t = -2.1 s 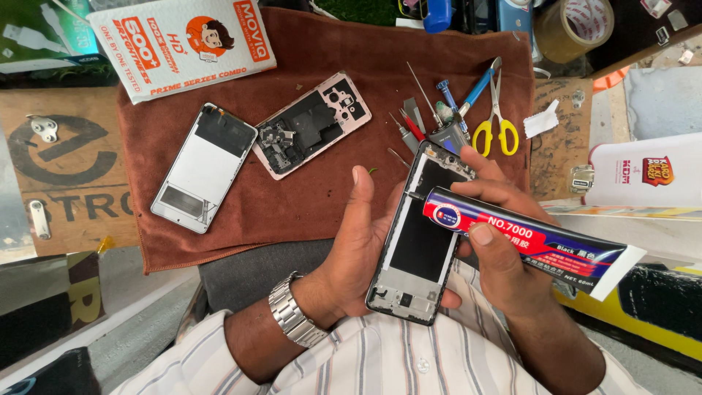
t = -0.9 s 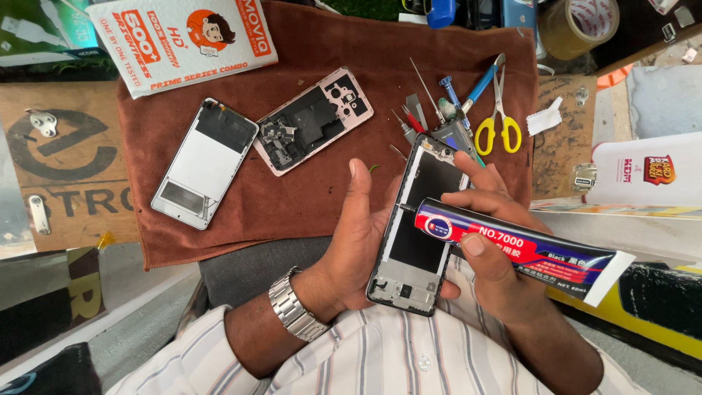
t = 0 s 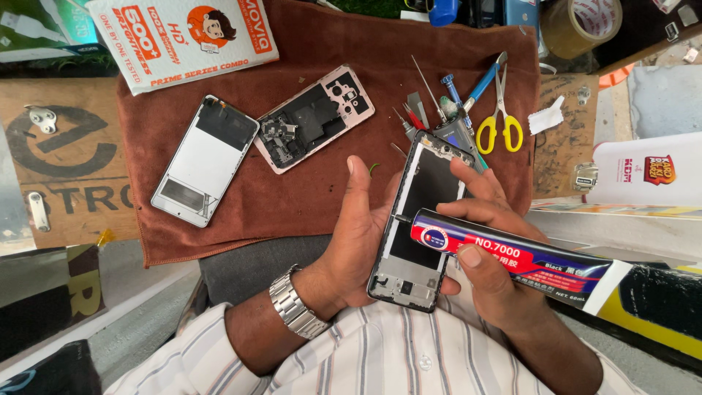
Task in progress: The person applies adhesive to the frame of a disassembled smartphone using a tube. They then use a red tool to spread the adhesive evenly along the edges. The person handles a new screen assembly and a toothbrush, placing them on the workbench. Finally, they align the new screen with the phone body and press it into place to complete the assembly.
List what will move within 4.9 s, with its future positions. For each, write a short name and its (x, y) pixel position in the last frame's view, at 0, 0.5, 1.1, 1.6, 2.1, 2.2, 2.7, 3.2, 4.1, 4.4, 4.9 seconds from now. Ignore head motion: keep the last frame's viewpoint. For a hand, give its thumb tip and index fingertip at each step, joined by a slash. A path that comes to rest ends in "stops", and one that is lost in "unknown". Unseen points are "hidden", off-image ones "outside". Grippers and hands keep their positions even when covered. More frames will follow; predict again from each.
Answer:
phone midframe with black centre: (420, 222) (418, 217) (416, 212) (417, 211) (411, 206) (411, 206) (410, 208) (396, 210) (405, 196) stops
red and blue No.7000 glue tube: (513, 259) (508, 265) (501, 268) (503, 263) (492, 271) (491, 272) (490, 268) (473, 280) (480, 270) (483, 275) (480, 277)
left hand: (345, 159)/(442, 167) (341, 155)/(440, 164) (331, 154)/(430, 159) (331, 156)/(428, 159) (328, 154)/(427, 159) (328, 152)/(427, 158) (328, 156)/(418, 160) (331, 151)/(442, 185) (323, 145)/(417, 148) stops
right hand: (463, 251)/(446, 211) (457, 257)/(439, 219) (451, 262)/(432, 224) (454, 255)/(436, 216) (440, 265)/(422, 228) (437, 266)/(419, 229) (441, 263)/(424, 226) (438, 279)/(413, 239) (433, 270)/(413, 229) (426, 270)/(412, 235) (426, 277)/(407, 240)

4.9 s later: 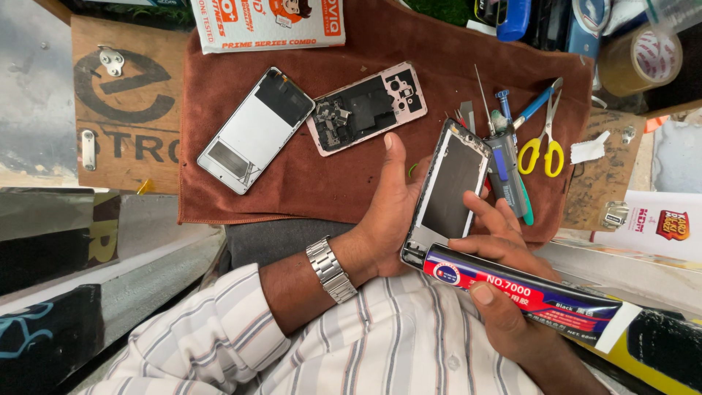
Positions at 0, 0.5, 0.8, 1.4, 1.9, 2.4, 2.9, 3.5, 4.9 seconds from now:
phone midframe with black centre: (446, 200) (445, 199) (446, 198) (407, 183) (436, 191) (427, 157) stops
red and blue No.7000 glue tube: (526, 295) (524, 299) (522, 300) (603, 276) (522, 234) (381, 156) (394, 152) (392, 157) (395, 177)
small black glue cap: outside outside outside outside outside outside outside (517, 83) (473, 167)
left hand: (386, 137)/(469, 162) (388, 136)/(470, 158) (389, 133)/(470, 156) (419, 147)/(417, 153) (450, 195)/(433, 143) (437, 157)/(422, 151) (431, 161)/(421, 153) (430, 163)/(411, 158) (417, 186)/(410, 172)
right hand: (473, 284)/(453, 245) (472, 287)/(452, 250) (474, 289)/(451, 252) (636, 256)/(653, 219) (520, 223)/(582, 194) outside outside (505, 92)/(511, 71) (469, 178)/(470, 156)

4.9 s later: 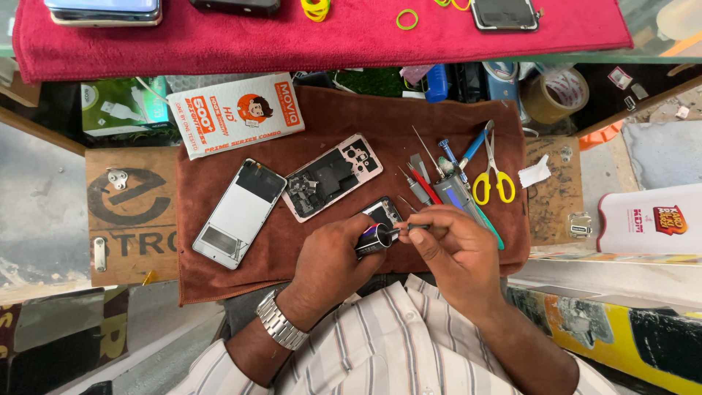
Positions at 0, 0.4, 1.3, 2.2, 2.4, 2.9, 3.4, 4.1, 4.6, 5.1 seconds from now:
red and blue No.7000 glue tube: (371, 238) (376, 255) (368, 247) (451, 119) stops
small black glue cap: (417, 226) hidden hidden (498, 131) stops
small metal razor blade: (417, 162) (417, 162) (417, 162) (417, 162) (417, 162) (417, 162) (451, 183) (414, 224) (412, 230) (415, 231)
left hand: (381, 248)/(373, 237) (384, 269)/(370, 255) (376, 270)/(371, 239) (374, 229)/(367, 200) (376, 228)/(368, 202) (379, 237)/(374, 211) outside outside outside outside
right hand: (417, 234)/(414, 217) (395, 241)/(406, 251) (404, 238)/(410, 261) (450, 169)/(455, 155) (434, 188)/(429, 177) (427, 183)/(419, 147) (453, 192)/(459, 188) (420, 236)/(421, 231) (420, 232)/(416, 224) (421, 231)/(416, 223)

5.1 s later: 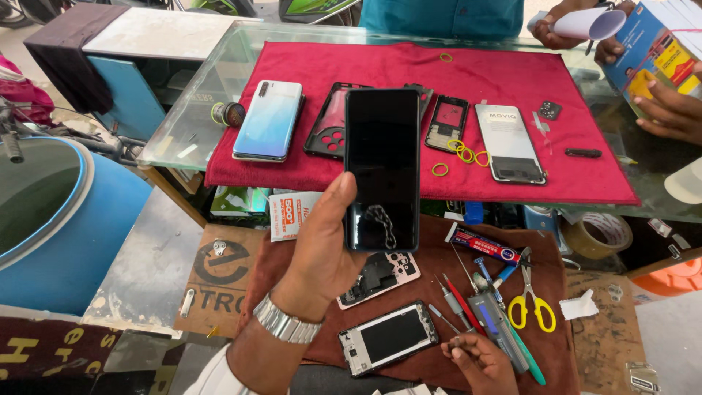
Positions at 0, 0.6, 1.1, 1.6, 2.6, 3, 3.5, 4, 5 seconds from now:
small metal razor blade: (451, 348) (483, 317) (484, 334) (480, 334) (466, 342) (433, 367) stops
black smartphone in dark blue case: (382, 169) (417, 283) (413, 290) (414, 292) (415, 314) (438, 351) (439, 355) stops
left hand: (347, 174)/(379, 170) (380, 285)/(413, 284) (380, 289)/(411, 290) (381, 290)/(413, 293) (387, 302)/(435, 308) (407, 341)/(445, 331) (412, 342)/(449, 338) (412, 342)/(447, 340) (414, 333)/(451, 354)
right hand: (456, 350)/(453, 340) (492, 332)/(478, 331) (495, 335)/(482, 335) (490, 335)/(479, 332) (478, 358)/(469, 350) (443, 383)/(439, 368) (437, 383)/(437, 370) (434, 384)/(436, 371) (435, 388)/(439, 376)

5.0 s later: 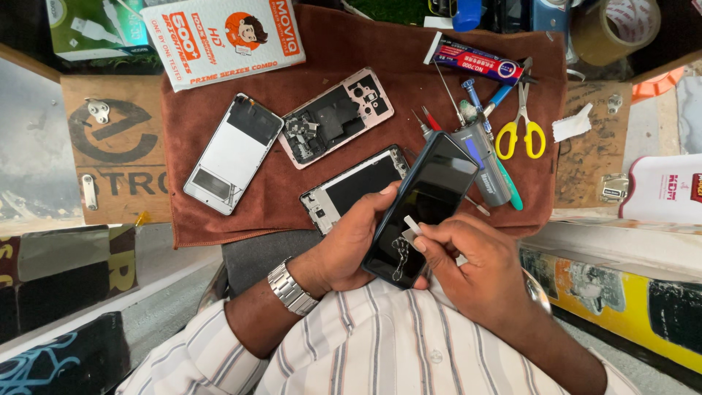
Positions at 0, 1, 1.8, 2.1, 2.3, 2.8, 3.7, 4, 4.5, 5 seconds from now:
small metal razor blade: (411, 228) (402, 236) (397, 236) (410, 237) (405, 242) (404, 238) (411, 250) (405, 255) (406, 257) (407, 263)
left hand: (390, 188)/(436, 204) (395, 191)/(437, 214) (390, 190)/(433, 220) (389, 189)/(436, 216) (393, 194)/(435, 218) (389, 191)/(438, 220) (385, 184)/(440, 201) (386, 187)/(439, 203) stops
right hand: (419, 244)/(422, 231) (422, 245)/(412, 231) (433, 246)/(404, 226) (423, 254)/(419, 238) (423, 256)/(417, 243) (433, 253)/(416, 235) (425, 263)/(421, 250) (418, 271)/(418, 256) stops

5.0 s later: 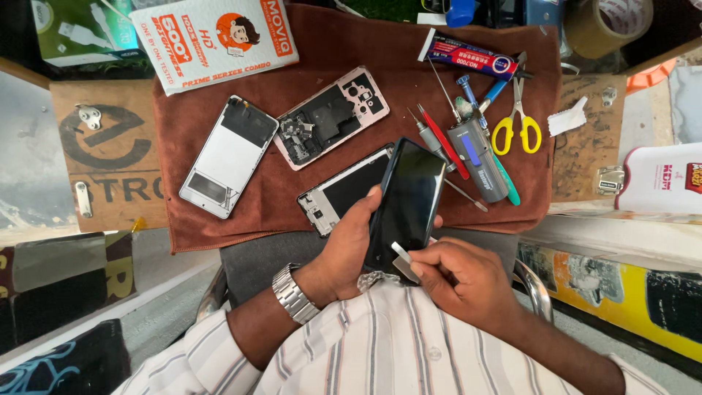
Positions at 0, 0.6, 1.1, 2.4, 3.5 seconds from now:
small metal razor blade: (403, 259) (478, 205) (494, 198) (538, 85) (538, 85)
black smartphone in dark blue case: (406, 211) (391, 189) outside (426, 142) (415, 116)
small white tissue piece: hidden hidden hidden (430, 156) (422, 180)
left hand: (379, 184)/(429, 200) (365, 160)/(426, 164) (427, 6)/outside (373, 108)/(436, 113) (370, 98)/(423, 100)
right hand: (413, 267)/(413, 257) (487, 214)/(477, 208) (499, 210)/(490, 203) (450, 216)/(438, 149) (425, 221)/(430, 171)

